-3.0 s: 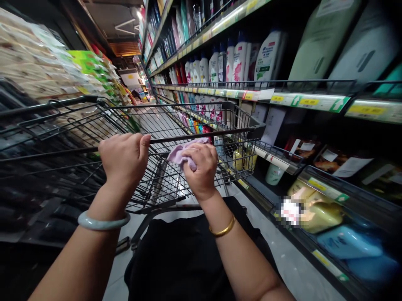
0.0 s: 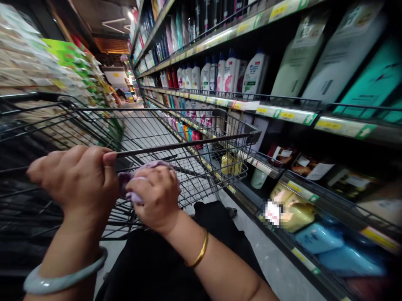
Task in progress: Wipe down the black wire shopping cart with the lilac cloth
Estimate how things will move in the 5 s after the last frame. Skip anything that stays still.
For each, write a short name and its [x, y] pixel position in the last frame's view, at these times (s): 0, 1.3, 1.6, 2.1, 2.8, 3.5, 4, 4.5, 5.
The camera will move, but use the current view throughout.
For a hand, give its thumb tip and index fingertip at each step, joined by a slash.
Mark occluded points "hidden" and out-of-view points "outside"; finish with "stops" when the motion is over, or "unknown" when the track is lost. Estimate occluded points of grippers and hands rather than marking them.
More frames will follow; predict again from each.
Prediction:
lilac cloth: [141, 178] [164, 169] [157, 175] [173, 177] [169, 183] [185, 174] [193, 174] [206, 167] [217, 164]
left hand: [112, 156]/[107, 168] [112, 156]/[114, 162] [112, 156]/[114, 161] [113, 156]/[114, 162] [113, 159]/[111, 161] [113, 160]/[109, 161] unknown
right hand: [136, 188]/[129, 185] [167, 175]/[158, 176] [165, 177]/[156, 179] [175, 178]/[167, 180] [179, 181]/[172, 182] [192, 177]/[185, 177] [197, 174]/[192, 174] [207, 167]/[203, 167] [214, 167]/[209, 164]

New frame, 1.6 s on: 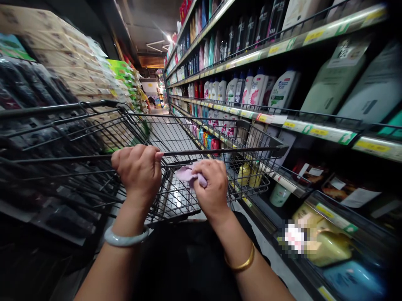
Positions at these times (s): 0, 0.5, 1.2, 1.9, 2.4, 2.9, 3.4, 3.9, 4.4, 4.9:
lilac cloth: [190, 174] [202, 178] [198, 182] [211, 176] [218, 178] [231, 173] [241, 172] [239, 174] [231, 177] [242, 177]
right hand: [196, 176]/[190, 177] [203, 179]/[197, 179] [206, 182]/[200, 182] [217, 180]/[212, 179] [222, 179]/[218, 178] [231, 174]/[228, 173] [238, 174]/[234, 171] [242, 174]/[239, 171] [235, 176]/[232, 174] [246, 175]/[243, 173]

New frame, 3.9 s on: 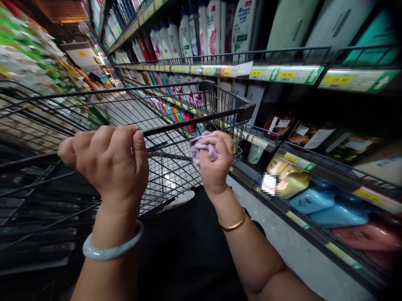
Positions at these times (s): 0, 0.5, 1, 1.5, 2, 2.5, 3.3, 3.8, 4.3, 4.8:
lilac cloth: [202, 148] [192, 155] [206, 151] [225, 146] [220, 146] [218, 146] [221, 146] [207, 151] [195, 157] [179, 165]
left hand: [142, 139]/[139, 136] [127, 141]/[127, 140] [128, 142]/[126, 141] [126, 140]/[123, 144] [131, 132]/[129, 140] [130, 126]/[129, 121] [152, 162]/[156, 159] [148, 160]/[154, 160] [138, 165]/[145, 164] [125, 166]/[118, 161]
right hand: [206, 147]/[200, 146] [198, 152]/[191, 152] [211, 147]/[205, 147] [234, 141]/[229, 139] [226, 143]/[222, 141] [220, 146]/[217, 144] [221, 144]/[219, 142] [209, 150]/[207, 148] [199, 155]/[195, 153] [186, 162]/[180, 162]

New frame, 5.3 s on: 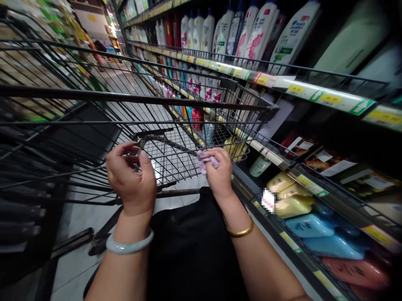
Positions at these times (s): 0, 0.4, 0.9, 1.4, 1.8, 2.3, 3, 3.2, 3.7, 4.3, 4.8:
lilac cloth: [207, 161] [207, 163] [192, 164] [166, 177] [159, 183] [150, 172] [146, 190] [141, 193] [81, 192] [91, 199] [102, 200]
left hand: [145, 156]/[131, 143] [151, 156]/[136, 142] [121, 157]/[99, 147] [128, 154]/[124, 154] [127, 157]/[126, 153] [123, 159]/[128, 154] [138, 214]/[124, 195] [153, 216]/[120, 196] [94, 195]/[78, 191] [90, 203]/[84, 196] [98, 208]/[96, 197]
right hand: [209, 163]/[202, 160] [210, 162]/[202, 157] [191, 165]/[182, 162] [165, 174]/[158, 173] [157, 177]/[149, 177] [147, 180]/[137, 178] [148, 178]/[147, 171] [144, 174]/[143, 172] [115, 182]/[112, 178] [133, 185]/[127, 172] [137, 184]/[131, 175]

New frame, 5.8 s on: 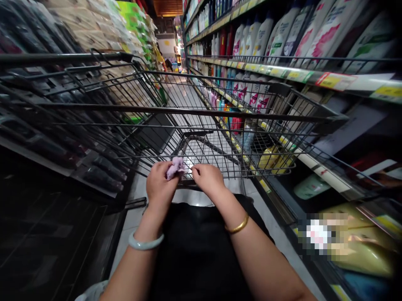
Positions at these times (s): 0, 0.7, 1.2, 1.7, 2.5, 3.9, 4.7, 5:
lilac cloth: [176, 167] [194, 171] [194, 167] [208, 170] [220, 171] [219, 169] [222, 169] [225, 162]
left hand: [179, 174]/[178, 166] [192, 175]/[192, 168] [196, 172]/[191, 159] [208, 173]/[209, 163] [221, 175]/[222, 165] [223, 175]/[222, 167] [224, 174]/[221, 171] [218, 167]/[215, 161]
right hand: [194, 169]/[193, 174] [205, 162]/[202, 166] [221, 155]/[218, 162] [233, 159]/[230, 165] [235, 160]/[231, 166] [235, 159]/[231, 165] [236, 158]/[231, 165] [218, 164]/[225, 164]

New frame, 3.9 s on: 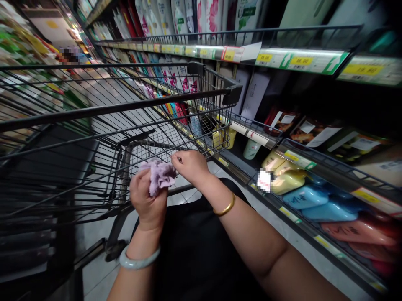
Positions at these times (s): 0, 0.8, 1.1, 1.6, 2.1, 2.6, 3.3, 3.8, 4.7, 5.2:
lilac cloth: [158, 175] [164, 172] [161, 165] [175, 154] [191, 154] [209, 136] [219, 137] [220, 138] [223, 139] [217, 142]
left hand: [164, 179]/[162, 171] [169, 176]/[166, 174] [152, 175]/[151, 168] [148, 154]/[138, 145] [171, 154]/[170, 148] [168, 153]/[168, 144] [170, 152]/[169, 145] [173, 154]/[170, 145] stops
right hand: [174, 156]/[174, 163] [173, 156]/[174, 164] [147, 174]/[165, 166] [172, 159]/[168, 149] [194, 158]/[187, 149] [210, 139]/[208, 130] [223, 135]/[223, 127] unknown

